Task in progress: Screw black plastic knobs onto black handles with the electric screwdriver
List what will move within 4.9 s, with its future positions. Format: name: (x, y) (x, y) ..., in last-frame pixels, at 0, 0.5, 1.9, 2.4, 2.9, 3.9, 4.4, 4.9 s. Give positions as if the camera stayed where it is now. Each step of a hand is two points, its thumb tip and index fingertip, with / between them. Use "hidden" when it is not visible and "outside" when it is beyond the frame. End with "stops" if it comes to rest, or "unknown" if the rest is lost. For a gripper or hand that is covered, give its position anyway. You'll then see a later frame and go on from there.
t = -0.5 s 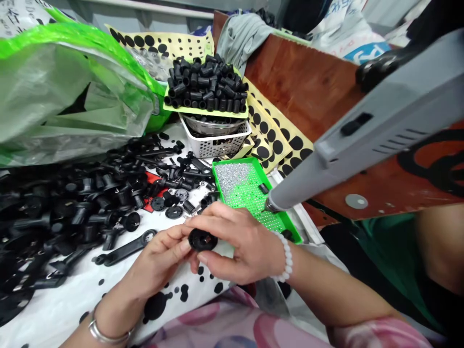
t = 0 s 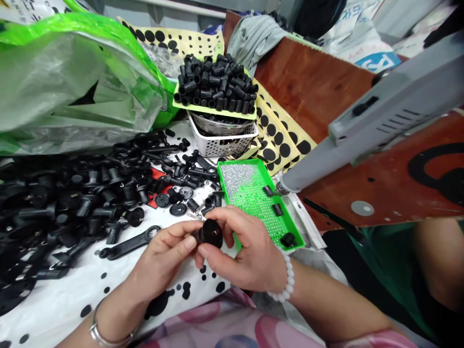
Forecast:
black plastic knob: (210, 233) (206, 232) (211, 233) (195, 238) (198, 232) (197, 254) (203, 255) hidden
black plastic handle: (130, 245) (130, 245) (141, 240) (161, 231) (185, 236) (183, 254) (190, 253) (194, 242)
left hand: (196, 237)/(206, 227) (195, 236)/(204, 227) (145, 245)/(152, 227) (167, 236)/(167, 215) (193, 241)/(192, 216) (187, 260)/(196, 228) (190, 258)/(203, 228) (197, 248)/(201, 223)
right hand: (204, 246)/(205, 224) (210, 257)/(215, 212) (225, 228)/(225, 228) (211, 235)/(212, 233) (206, 235)/(203, 230) (204, 252)/(199, 238) (211, 253)/(207, 242) (213, 247)/(208, 241)

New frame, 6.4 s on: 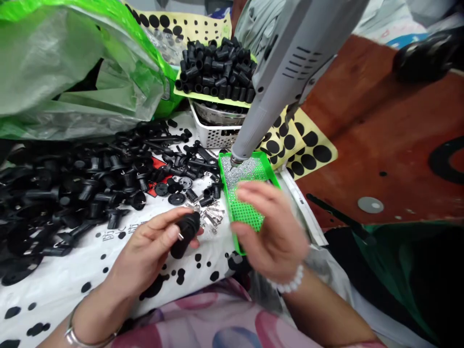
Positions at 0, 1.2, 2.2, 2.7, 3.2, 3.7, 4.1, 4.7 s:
gray electric screwdriver: (290, 63) (326, 143) (303, 152) (344, 165) (306, 169) (291, 173) (322, 149) (303, 153)
black plastic handle: (184, 235) (202, 238) stops
left hand: (181, 227)/(191, 212) (207, 220)/(209, 215) (205, 220)/(209, 214) (213, 220)/(212, 212) (218, 217)/(216, 212) (217, 215)/(217, 213) (213, 216)/(211, 210) (212, 218)/(210, 211)
right hand: (231, 223)/(239, 191) (275, 156)/(281, 145) (260, 167)/(266, 155) (284, 167)/(280, 138) (240, 189)/(236, 153) (230, 195)/(228, 172) (269, 164)/(270, 145) (264, 164)/(269, 150)

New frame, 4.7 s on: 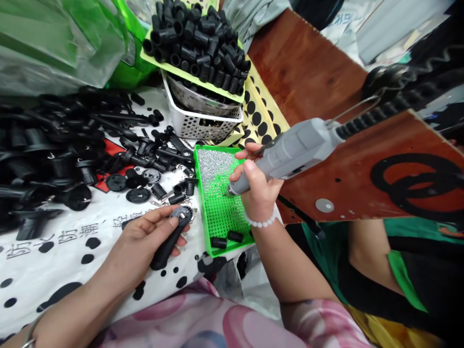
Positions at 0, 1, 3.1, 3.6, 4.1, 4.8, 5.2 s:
gray electric screwdriver: (286, 155) (328, 167) (302, 194) (337, 171) (363, 91) stops
black plastic knob: hidden hidden hidden hidden (64, 176) (161, 236) (161, 238)
left hand: (183, 218)/(181, 210) (188, 227)/(183, 207) unknown
right hand: (245, 162)/(251, 148) (279, 162)/(268, 135) (275, 182)/(282, 161) (294, 167)/(300, 169) (180, 260)/(222, 179) (164, 270)/(163, 211) (155, 265)/(157, 217)

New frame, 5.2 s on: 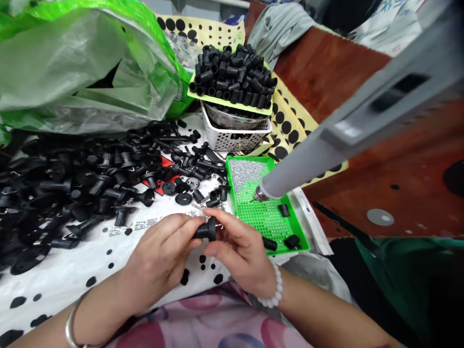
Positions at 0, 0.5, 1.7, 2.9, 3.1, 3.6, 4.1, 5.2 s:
black plastic knob: (206, 230) (211, 224) (227, 228) (228, 218) (225, 217) (215, 212) (216, 211) (209, 232)
black plastic handle: hidden hidden (175, 134) (195, 207) (190, 209) (196, 217) (202, 220) (195, 229)
left hand: (192, 238)/(204, 221) (205, 231)/(209, 217) (179, 136)/(177, 130) (198, 209)/(200, 189) (202, 209)/(196, 189) (207, 221)/(203, 194) (206, 230)/(210, 199) (202, 235)/(210, 209)
right hand: (205, 248)/(203, 212) (215, 242)/(221, 198) (235, 243)/(238, 214) (232, 234)/(241, 203) (229, 234)/(238, 203) (209, 226)/(219, 199) (200, 231)/(214, 199) (217, 231)/(212, 216)

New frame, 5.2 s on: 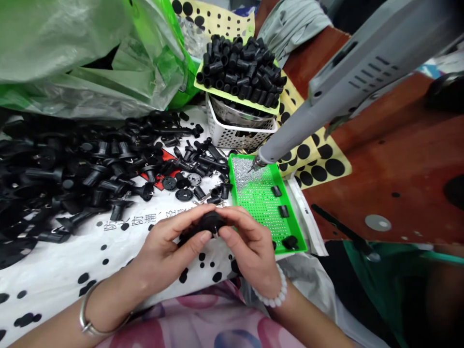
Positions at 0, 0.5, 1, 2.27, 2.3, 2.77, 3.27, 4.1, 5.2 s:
gray electric screwdriver: (348, 82) (348, 82) hidden (316, 157) (317, 157) (333, 157) (392, 180) hidden (327, 163)
black plastic knob: (215, 231) (212, 234) (210, 210) hidden hidden hidden hidden hidden hidden
black plastic handle: (200, 227) (202, 226) (196, 235) (222, 254) (222, 254) (224, 251) (225, 251) (225, 251) (222, 247)
left hand: (207, 234)/(216, 208) (204, 232)/(210, 210) (201, 216)/(207, 210) (239, 236)/(231, 226) (240, 236)/(231, 226) (242, 235)/(232, 227) (243, 233)/(235, 224) (246, 232)/(239, 229) (238, 230)/(231, 223)
right hand: (223, 231)/(219, 215) (229, 247)/(230, 225) unknown

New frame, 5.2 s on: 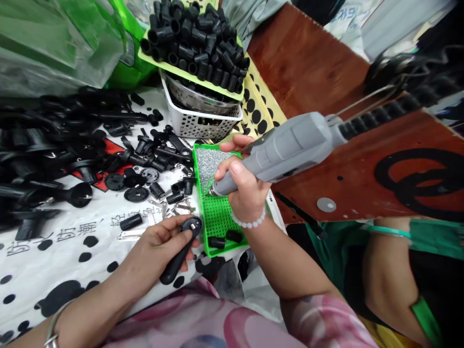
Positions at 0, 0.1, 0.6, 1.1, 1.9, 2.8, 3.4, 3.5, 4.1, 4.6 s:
gray electric screwdriver: (283, 152) (285, 148) (321, 142) (321, 142) (302, 107) (280, 148) (276, 151) (276, 150) (277, 152) (365, 148)
black plastic handle: (181, 251) (180, 254) (179, 257) (175, 261) (175, 259) (175, 259) (175, 258) (175, 259) (176, 256) (182, 254)
right hand: (233, 163)/(239, 141) (234, 159)/(243, 136) (221, 193)/(215, 187) (222, 160)/(218, 161) (253, 112)/(343, 33) (239, 152)/(253, 127) (236, 157)/(250, 133) (236, 157)/(249, 135) (236, 157)/(250, 134) (278, 158)/(281, 133)

